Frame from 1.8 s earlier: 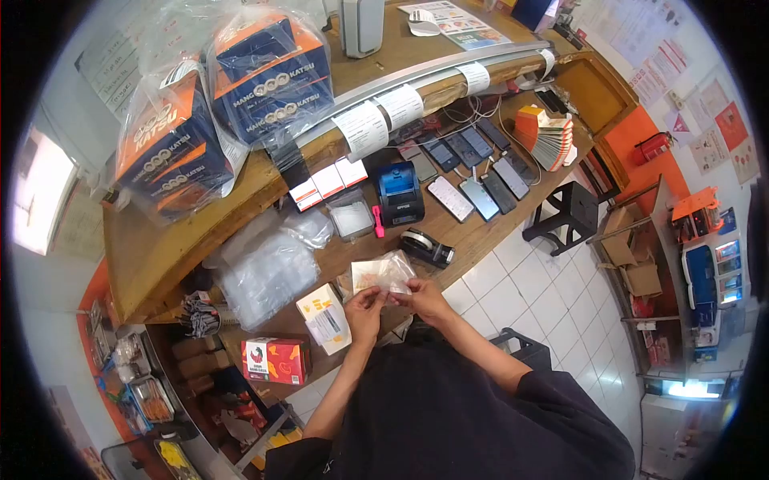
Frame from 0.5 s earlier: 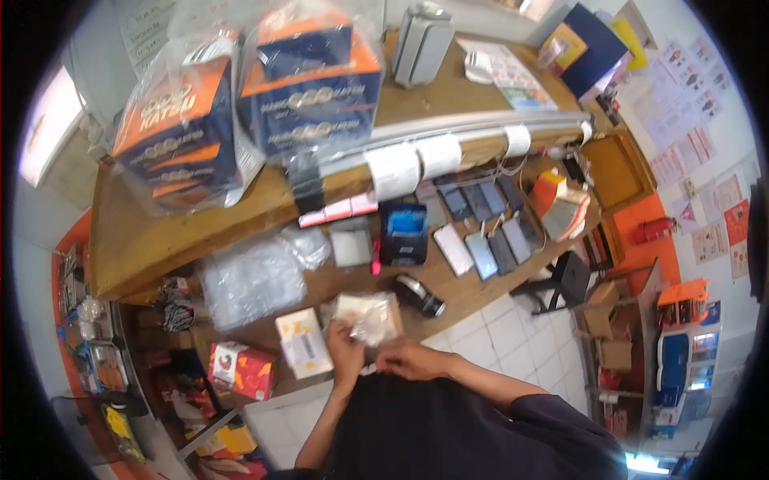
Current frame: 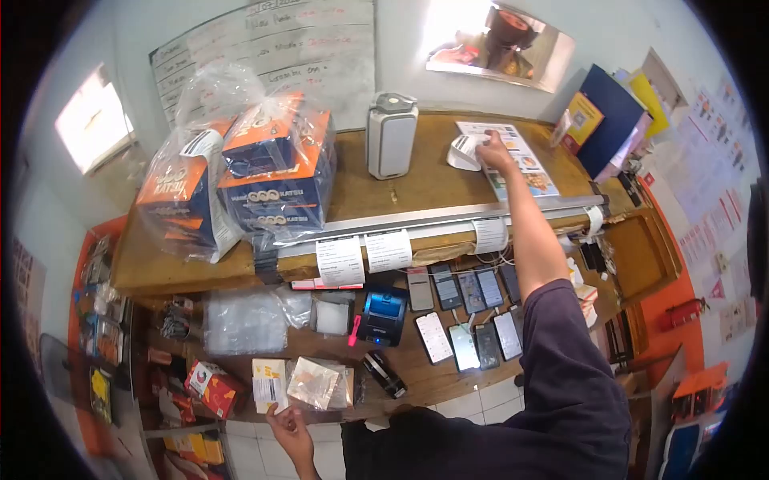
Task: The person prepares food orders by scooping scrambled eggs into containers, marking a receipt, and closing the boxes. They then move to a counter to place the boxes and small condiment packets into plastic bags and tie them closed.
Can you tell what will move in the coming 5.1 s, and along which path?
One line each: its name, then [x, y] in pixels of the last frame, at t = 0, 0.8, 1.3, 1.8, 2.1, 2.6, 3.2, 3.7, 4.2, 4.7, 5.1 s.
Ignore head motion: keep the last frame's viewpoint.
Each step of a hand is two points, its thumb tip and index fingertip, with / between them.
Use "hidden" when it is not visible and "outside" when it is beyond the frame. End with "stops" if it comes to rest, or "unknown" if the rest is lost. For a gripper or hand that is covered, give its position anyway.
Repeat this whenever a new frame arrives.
clear plastic bag of stacked food boxes: [321, 384] [321, 384] [321, 384] [321, 384] [321, 384] [320, 379] [307, 382] [491, 166] [511, 143] [479, 141] hidden
white paper receipt: [466, 151] [410, 398] [407, 420] [420, 418] [415, 420] [313, 401] [306, 401] [520, 150] hidden hidden hidden
white and yellow food box: [269, 384] [269, 384] [269, 384] [269, 384] [269, 384] [269, 384] [269, 384] [269, 384] [269, 384] [274, 381] [295, 386]
left hand: [298, 410]/[279, 402] [411, 401]/[405, 389] [410, 410]/[406, 401] [411, 400]/[419, 400] [405, 404]/[406, 405] [290, 386]/[287, 373] [266, 386]/[259, 374] outside [426, 398]/[457, 407] [262, 376]/[249, 373] [251, 347]/[252, 351]
right hand: [476, 146]/[485, 133] [419, 398]/[418, 394] [395, 390]/[398, 391] [438, 427]/[443, 427] [435, 423]/[438, 424] [337, 401]/[341, 397] [323, 382]/[319, 369] [548, 42]/[543, 55] [531, 121]/[530, 124] [487, 331]/[484, 327] [414, 387]/[415, 380]

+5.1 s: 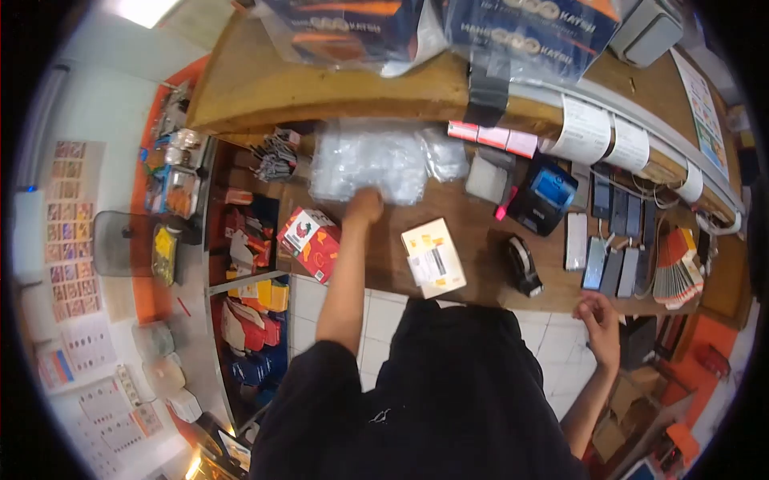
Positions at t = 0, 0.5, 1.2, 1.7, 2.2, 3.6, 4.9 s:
white and yellow food box: [433, 257] [433, 257] [433, 257] [433, 257] [433, 257] [433, 257] [450, 275]
clear plastic bag: hidden hidden [368, 169] [409, 293] [394, 243] [407, 280] hidden
left hand: [378, 196]/[375, 201] [383, 148]/[385, 139] [374, 141]/[371, 138] [408, 281]/[410, 277] [301, 195]/[322, 202] [336, 326]/[358, 319] [414, 287]/[425, 252]
right hand: [580, 306]/[581, 296] [494, 375]/[500, 365] [484, 374]/[490, 364] [428, 295]/[429, 275] [449, 304]/[440, 293] [409, 294]/[425, 272] [426, 325]/[507, 259]

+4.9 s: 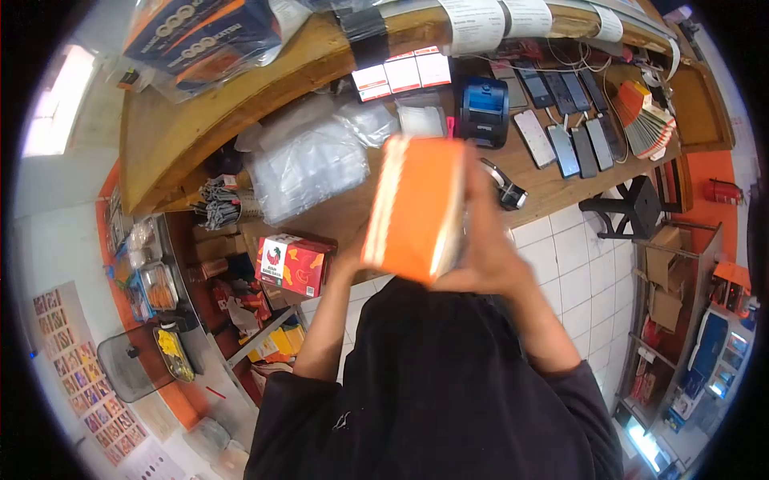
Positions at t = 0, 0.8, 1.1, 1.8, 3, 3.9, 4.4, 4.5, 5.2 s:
white and yellow food box: [416, 208] [399, 233] [401, 225] stops
clear plastic bag: hidden [364, 242] [362, 243] [354, 240] [397, 229] [384, 223] [394, 225] [394, 223] [401, 226]
left hand: [399, 252]/[394, 214] [313, 280]/[309, 242] [324, 281]/[317, 240] [331, 281]/[323, 240] [386, 266]/[326, 222] [408, 218]/[408, 215] [409, 225]/[405, 213] [409, 224]/[403, 210] [401, 233]/[398, 220]
right hand: [420, 272]/[459, 153] [391, 260]/[383, 241] [333, 199]/[336, 195] [382, 114]/[384, 104] [454, 245]/[443, 199] [415, 236]/[390, 224] [424, 128]/[429, 124] [422, 123]/[428, 119] [420, 230]/[417, 221]

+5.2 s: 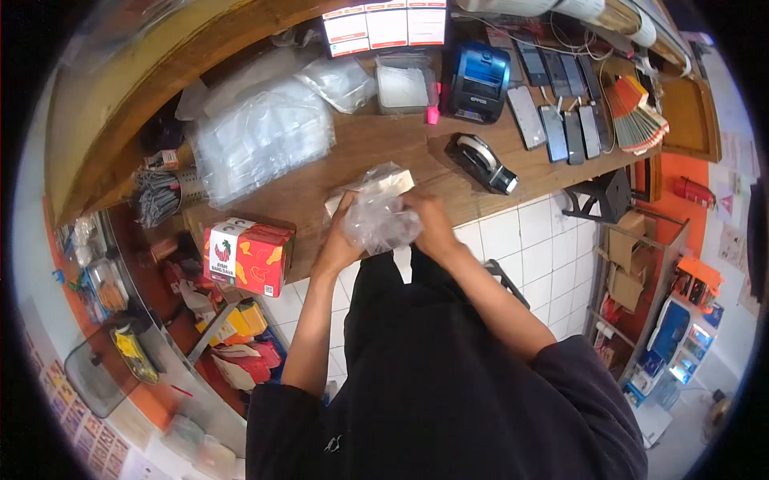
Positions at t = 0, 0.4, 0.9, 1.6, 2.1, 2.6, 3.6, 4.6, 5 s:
left hand: [377, 221]/[374, 206] [363, 228]/[365, 214] [361, 231]/[357, 218] [367, 238]/[364, 230] [376, 235]/[372, 225] [377, 232]/[371, 223] [370, 238]/[360, 213] unknown
right hand: [400, 219]/[396, 207] [387, 220]/[378, 209] [381, 232]/[375, 222] [383, 230]/[379, 218] [395, 225]/[394, 213] [390, 230]/[386, 222] [350, 65]/[356, 55] unknown

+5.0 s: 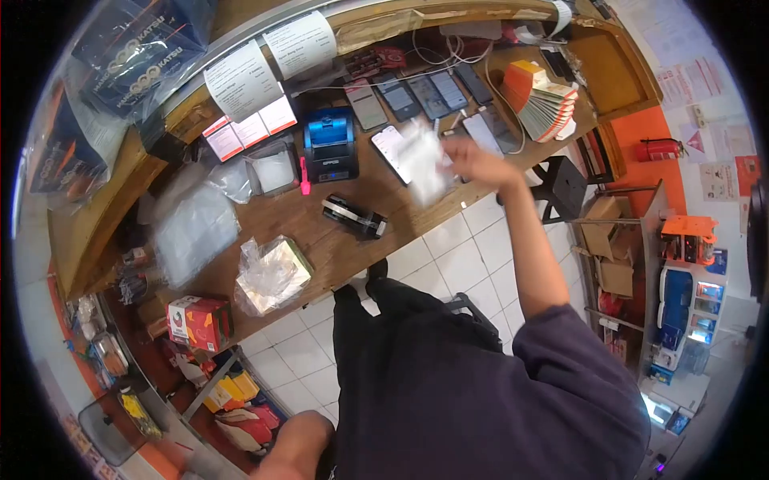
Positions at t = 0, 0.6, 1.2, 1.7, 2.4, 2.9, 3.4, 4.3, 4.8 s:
white and yellow food box: [274, 275] [274, 275] [274, 275] [274, 275] [274, 275] [272, 280] [281, 220] outside outside
clear plastic bag: [270, 276] [270, 276] [270, 276] [270, 276] [270, 276] [269, 272] [284, 198] outside outside
white paper receipt: hidden [355, 273] [363, 280] [354, 283] [335, 300] [265, 304] [260, 205] outside outside

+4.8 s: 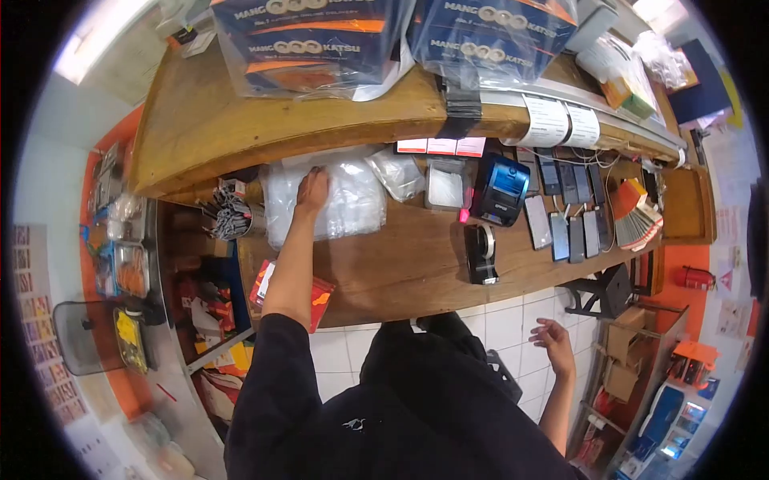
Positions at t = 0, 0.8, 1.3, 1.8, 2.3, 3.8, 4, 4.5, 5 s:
clear plastic bag: hidden [324, 208] [406, 331] [363, 314] [460, 319] [435, 306] [450, 297] [438, 299] [361, 331]
red food box with rooster logo: [290, 295] [290, 295] [290, 295] [290, 295] [290, 295] [290, 295] [290, 295] [290, 295] [301, 267]
left hand: [329, 182]/[326, 182] [317, 180]/[318, 178] [409, 297]/[412, 293] [282, 299]/[301, 282] [436, 319]/[426, 313] [367, 316]/[362, 291] [391, 334]/[391, 314] [389, 341]/[378, 313] [334, 353]/[321, 325]
right hand: [540, 329]/[537, 322] [501, 336]/[499, 325] [412, 312]/[398, 287] [451, 310]/[429, 302] [444, 336]/[446, 328] [470, 319]/[475, 291] [476, 308]/[482, 276] [325, 321]/[328, 298] [301, 300]/[293, 243]

